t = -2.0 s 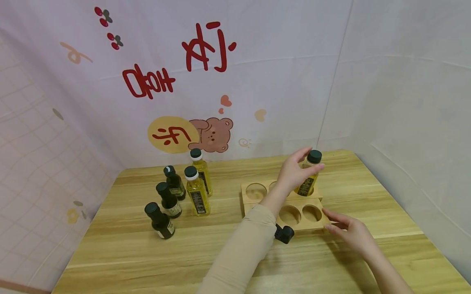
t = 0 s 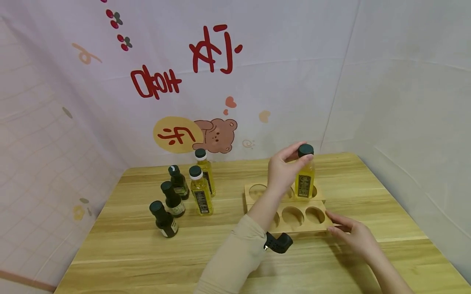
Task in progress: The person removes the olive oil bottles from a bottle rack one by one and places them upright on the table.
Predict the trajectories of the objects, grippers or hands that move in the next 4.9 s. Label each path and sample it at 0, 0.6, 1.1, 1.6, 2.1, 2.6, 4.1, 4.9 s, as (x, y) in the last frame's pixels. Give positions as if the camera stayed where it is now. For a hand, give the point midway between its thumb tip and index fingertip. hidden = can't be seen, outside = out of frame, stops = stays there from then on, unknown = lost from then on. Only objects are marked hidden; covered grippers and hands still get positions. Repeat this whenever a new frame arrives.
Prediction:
yellow olive oil bottle with dark green cap: (305, 174) (296, 182) (278, 192) (259, 196) (239, 200) (222, 205) (197, 211) (197, 212)
left hand: (312, 148) (301, 155) (286, 163) (261, 168) (239, 174) (219, 179) (193, 190) (185, 189)

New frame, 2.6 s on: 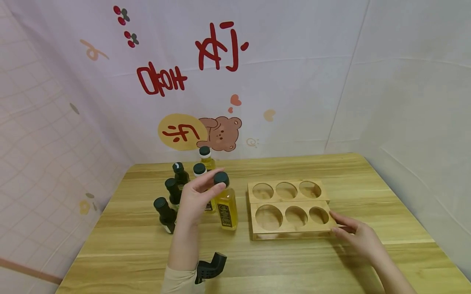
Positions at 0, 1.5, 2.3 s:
yellow olive oil bottle with dark green cap: (226, 203) (201, 209) (201, 210)
left hand: (223, 177) (197, 187) (189, 187)

